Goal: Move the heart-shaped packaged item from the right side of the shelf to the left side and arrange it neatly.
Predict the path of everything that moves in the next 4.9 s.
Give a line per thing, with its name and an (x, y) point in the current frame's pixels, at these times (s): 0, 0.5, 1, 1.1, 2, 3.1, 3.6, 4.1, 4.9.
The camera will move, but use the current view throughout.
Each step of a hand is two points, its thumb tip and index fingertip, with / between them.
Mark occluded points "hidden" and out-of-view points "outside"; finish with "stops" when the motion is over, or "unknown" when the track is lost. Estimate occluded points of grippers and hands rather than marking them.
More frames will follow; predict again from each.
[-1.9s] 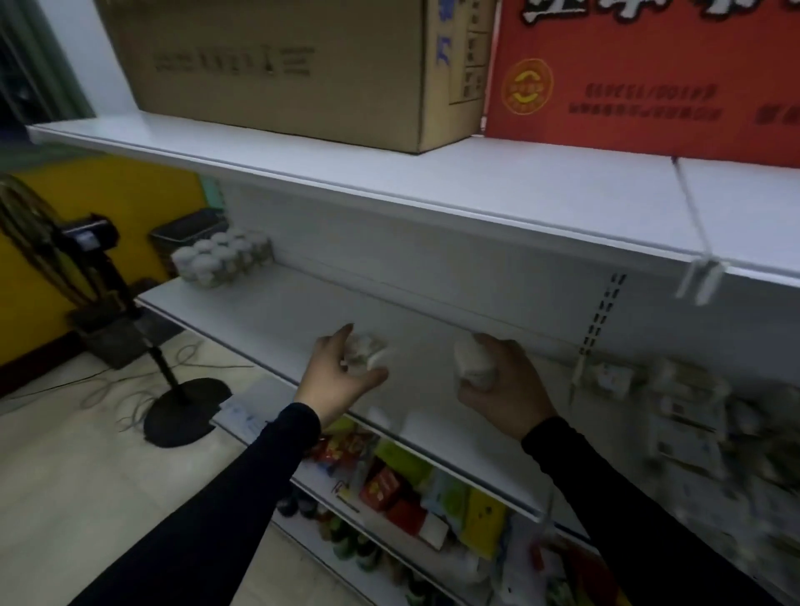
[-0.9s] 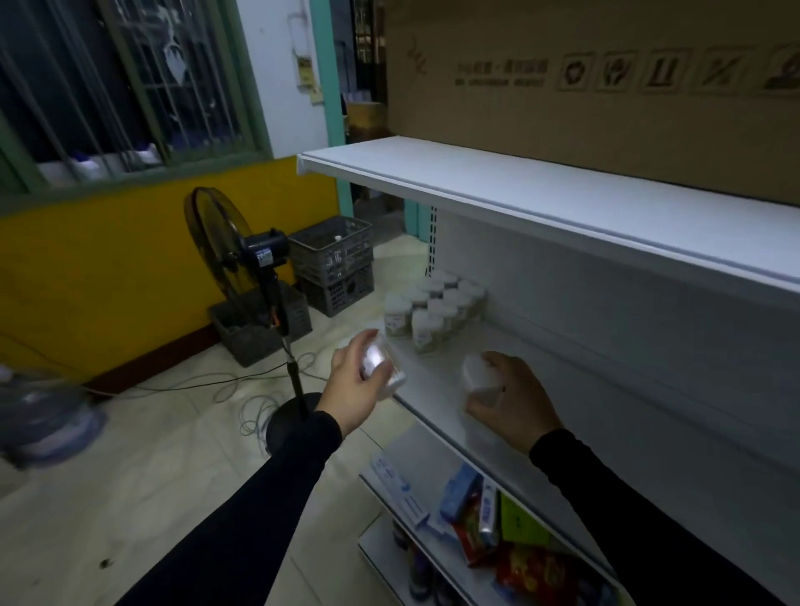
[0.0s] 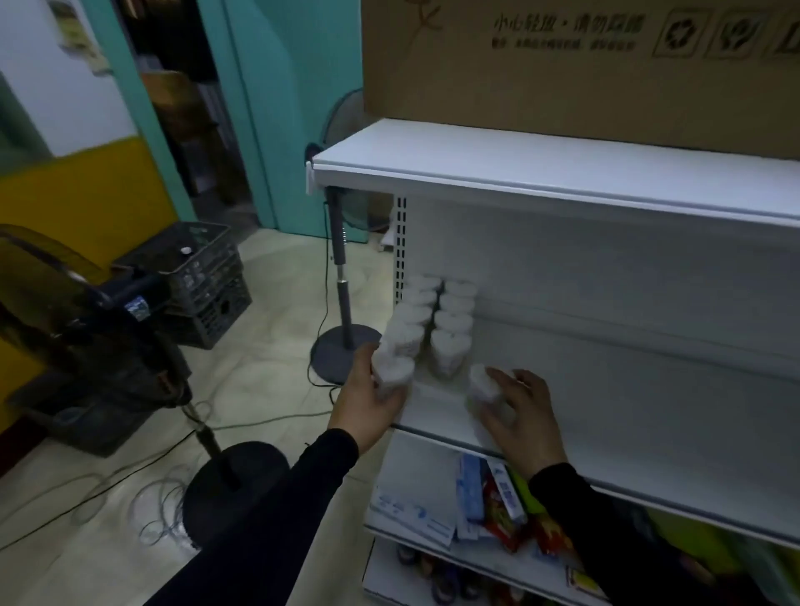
heart-shaped cotton swab box: (485, 389) (449, 376) (447, 374) (446, 373) hidden hidden hidden hidden (447, 376)
left hand: (402, 388)/(388, 353) (401, 377)/(383, 338) (406, 373)/(388, 334) (407, 374)/(389, 335) (538, 362)/(525, 346) outside outside outside outside
right hand: (480, 406)/(488, 372) (433, 392)/(458, 353) (432, 391)/(460, 352) (430, 390)/(459, 350) (665, 405)/(696, 367) outside outside outside outside

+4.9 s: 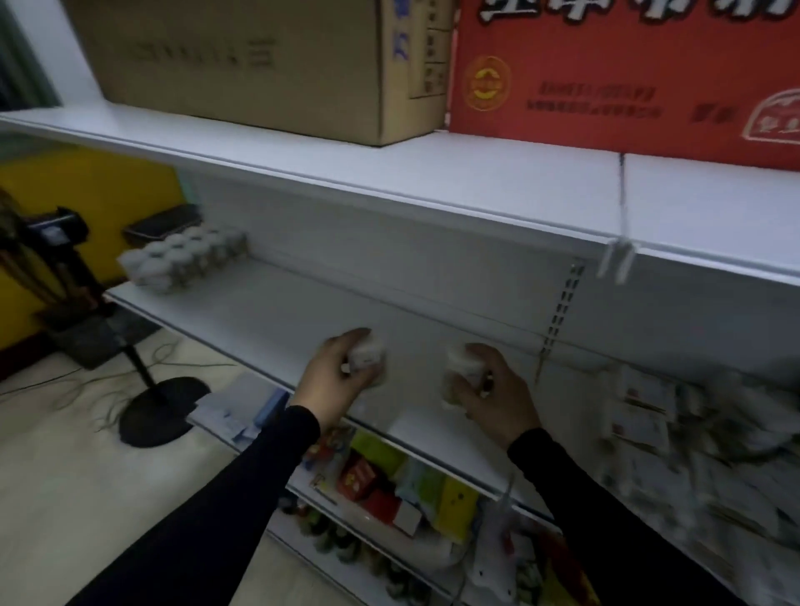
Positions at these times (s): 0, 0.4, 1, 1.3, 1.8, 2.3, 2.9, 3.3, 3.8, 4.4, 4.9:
heart-shaped cotton swab box: (366, 357) (173, 343) (147, 298) (166, 279) (178, 268) (177, 267) (187, 269) (223, 261) (227, 254) stops
heart-shaped cotton swab box: (464, 372) (303, 343) (246, 298) (252, 284) (252, 256) (255, 246) stops
left hand: (375, 360)/(368, 327) (202, 351)/(197, 321) (172, 307)/(155, 281) (191, 288)/(175, 264) (201, 279)/(192, 267) (200, 282)/(189, 266) (204, 279)/(198, 267) (215, 300)/(215, 289) (218, 308)/(212, 283) (217, 307)/(212, 282) (207, 287)/(226, 274)
right hand: (454, 376)/(463, 346) (281, 351)/(303, 321) (228, 306)/(249, 281) (239, 296)/(256, 270) (233, 267)/(259, 253) (242, 257)/(263, 240) (218, 261)/(229, 259) (223, 267)/(240, 257) (222, 269)/(240, 253) (229, 265)/(250, 248) (241, 274)/(272, 251)

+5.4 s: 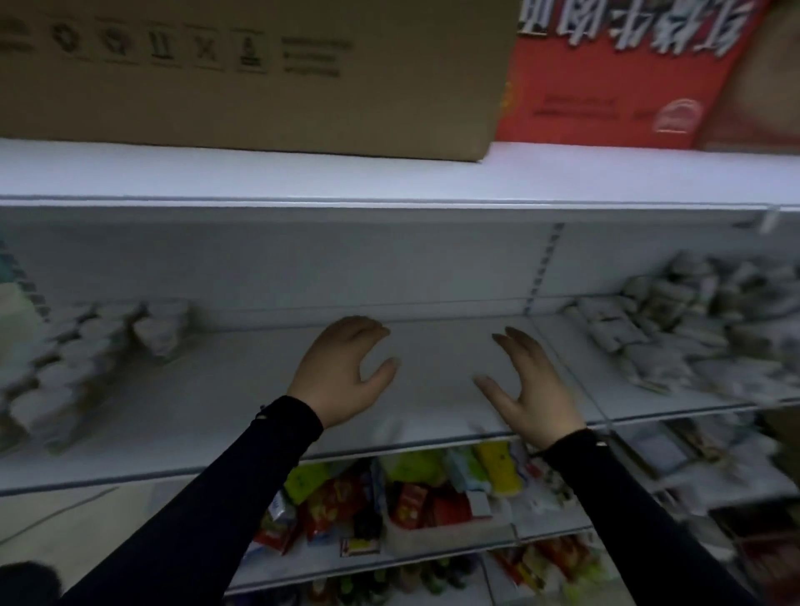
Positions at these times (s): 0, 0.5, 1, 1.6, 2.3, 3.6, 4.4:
heart-shaped cotton swab box: hidden (736, 304) (701, 293) (696, 293) (614, 332) (155, 417) (116, 410)
heart-shaped cotton swab box: hidden hidden (779, 335) (775, 335) (668, 329) (234, 369) (150, 353)
left hand: (397, 362)/(387, 336) (657, 367)/(618, 346) (691, 317)/(675, 291) (688, 313)/(671, 285) (579, 336)/(553, 307) (156, 425)/(124, 395) (148, 419)/(87, 387)
right hand: (477, 372)/(493, 332) (714, 395)/(715, 362) (774, 340)/(793, 323) (761, 351)/(767, 324) (649, 336)/(665, 338) (230, 389)/(229, 348) (139, 382)/(164, 345)

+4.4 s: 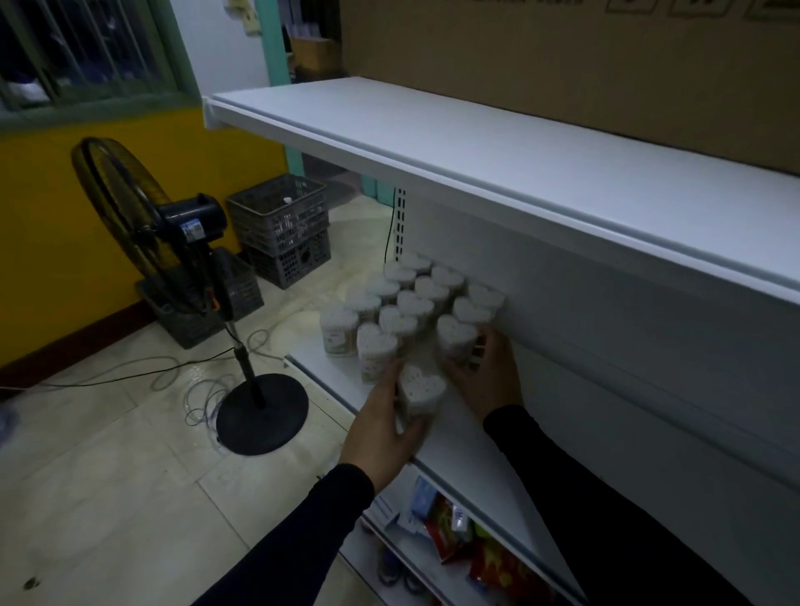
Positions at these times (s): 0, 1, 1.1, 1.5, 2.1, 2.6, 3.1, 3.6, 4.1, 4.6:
heart-shaped cotton swab box: (421, 392) (445, 356) stops
left hand: (434, 410)/(409, 353) (452, 373)/(422, 337) (451, 372)/(421, 336) (452, 372)/(420, 334) (457, 366)/(442, 326) outside unknown
right hand: (437, 360)/(467, 332) (507, 403)/(529, 374) (509, 403)/(529, 374) (511, 405)/(528, 374) (558, 393)/(583, 355) outside unknown

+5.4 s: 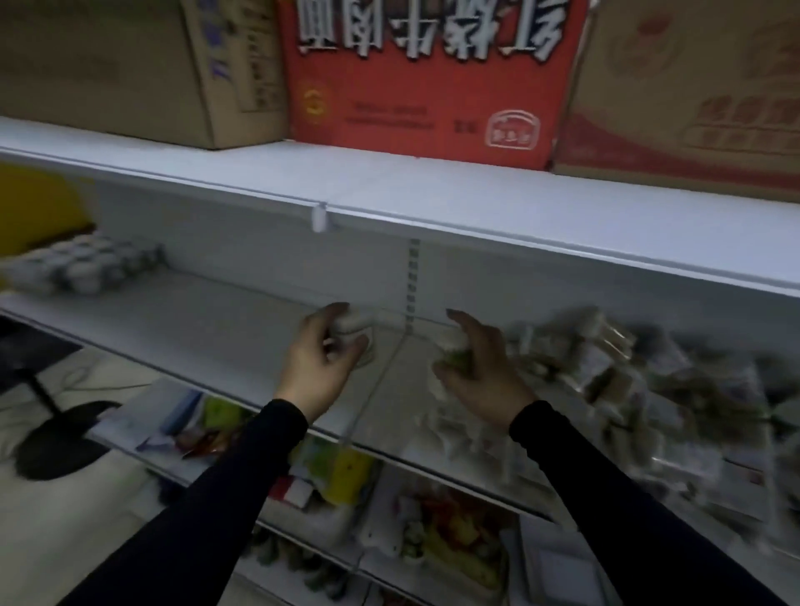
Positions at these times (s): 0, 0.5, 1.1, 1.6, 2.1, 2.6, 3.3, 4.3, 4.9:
heart-shaped cotton swab box: (351, 339) (43, 324) outside (39, 284) (57, 284) (60, 286) stops
heart-shaped cotton swab box: (452, 354) (200, 322) (117, 299) (133, 290) (128, 287) (131, 288) (155, 279) (158, 252) (157, 251)
left hand: (362, 336)/(351, 307) (72, 328)/(57, 301) (11, 311)/outside (48, 288)/(39, 262) (60, 288)/(56, 265) (74, 286)/(90, 280) (98, 295)/(117, 281) (113, 318)/(127, 300) (112, 317)/(126, 300)
right hand: (436, 362)/(447, 310) (176, 328)/(209, 315) (100, 303)/(119, 277) (119, 302)/(129, 274) (122, 300)/(130, 273) (122, 301)/(137, 272) (156, 293)/(166, 269) (158, 266)/(170, 249) (158, 266)/(172, 248)

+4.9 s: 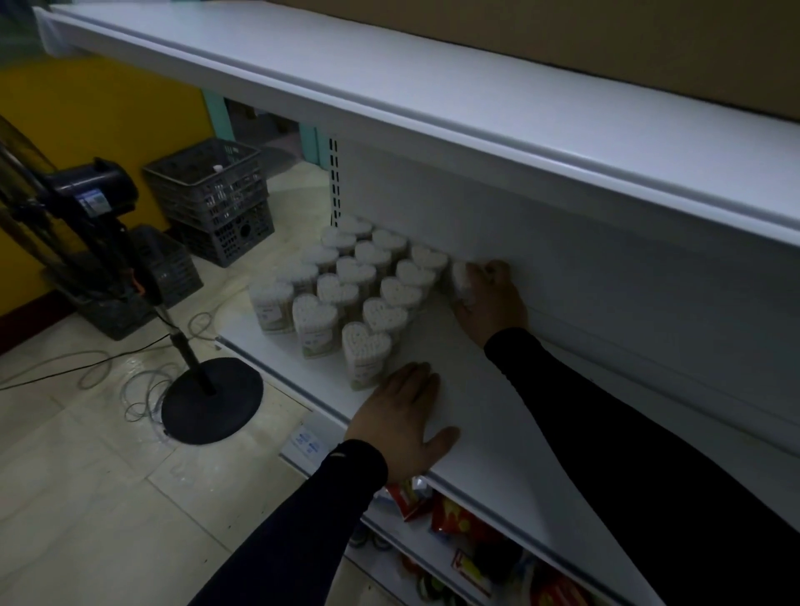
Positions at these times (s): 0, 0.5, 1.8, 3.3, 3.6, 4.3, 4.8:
left hand: (457, 427)/(433, 369) (475, 396)/(464, 359) unknown
right hand: (455, 301)/(470, 270) (526, 320)/(548, 286) unknown

